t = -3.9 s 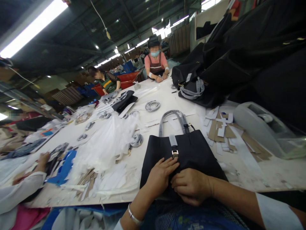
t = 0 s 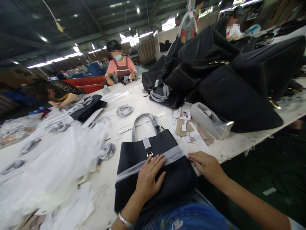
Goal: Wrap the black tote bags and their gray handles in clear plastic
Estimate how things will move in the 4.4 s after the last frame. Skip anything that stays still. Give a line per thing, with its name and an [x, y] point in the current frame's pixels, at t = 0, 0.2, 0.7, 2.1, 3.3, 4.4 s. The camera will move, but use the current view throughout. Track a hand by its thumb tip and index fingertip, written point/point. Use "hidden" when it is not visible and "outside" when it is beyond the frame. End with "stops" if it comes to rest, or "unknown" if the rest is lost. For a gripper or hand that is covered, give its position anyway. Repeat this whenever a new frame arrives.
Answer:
long clear plastic strip: [151, 162] [151, 162] [154, 165] [173, 157] [150, 167] [155, 165]
left hand: [163, 172]/[165, 157] [158, 163]/[161, 155] [170, 170]/[175, 160] [168, 169]/[175, 160] [176, 176]/[177, 161] [178, 179]/[179, 161]
right hand: [193, 157]/[186, 156] [192, 158]/[183, 156] [194, 162]/[189, 160] [192, 149]/[189, 154] [164, 168]/[155, 153] [173, 160]/[170, 156]

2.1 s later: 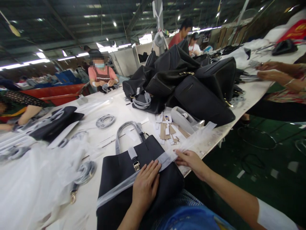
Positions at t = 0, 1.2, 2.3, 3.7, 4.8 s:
long clear plastic strip: [160, 162] [137, 178] [143, 175] [138, 178] [141, 176]
left hand: [156, 176]/[162, 165] [164, 182]/[164, 166] [166, 184]/[165, 165] [129, 193]/[133, 187] [109, 205]/[114, 188]
right hand: [175, 151]/[174, 156] [152, 177]/[141, 162] [159, 166]/[157, 162] [152, 190]/[143, 176] [150, 189]/[142, 176]

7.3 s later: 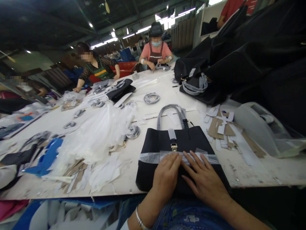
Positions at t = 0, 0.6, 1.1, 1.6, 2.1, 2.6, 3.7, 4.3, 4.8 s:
small piece of clear tape: hidden hidden hidden hidden hidden hidden hidden [281, 122] outside
left hand: [176, 164]/[180, 154] [185, 176]/[184, 158] [185, 175]/[183, 158] [170, 157]/[171, 158] [167, 156]/[162, 143] [163, 156]/[159, 141] [179, 171]/[179, 157] stops
right hand: [185, 173]/[179, 159] [202, 150]/[205, 151] [203, 150]/[208, 152] [204, 151]/[209, 153] [206, 150]/[210, 153] [206, 150]/[209, 152] [286, 124]/[279, 124] [279, 114]/[285, 121] outside

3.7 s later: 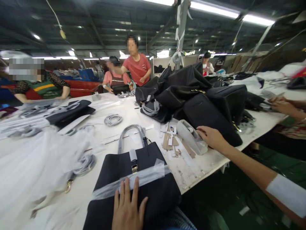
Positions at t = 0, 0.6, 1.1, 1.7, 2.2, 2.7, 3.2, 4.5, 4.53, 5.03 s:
small piece of clear tape: hidden [195, 131] [216, 143] [213, 148] [218, 160] [176, 168] [133, 189] [117, 191] [117, 190] [108, 193]
left hand: [141, 196]/[138, 178] [140, 196]/[138, 179] [139, 196]/[137, 180] [139, 198]/[135, 180] [140, 198]/[133, 182] [139, 199]/[133, 184] [141, 205]/[132, 187] stops
right hand: [196, 133]/[195, 133] [193, 127]/[196, 131] [221, 140]/[221, 148] [215, 150]/[214, 150] [219, 157]/[219, 158] [178, 169]/[178, 169] [132, 194]/[140, 190] [122, 184]/[125, 183] [121, 184]/[125, 183] [118, 191]/[121, 188]

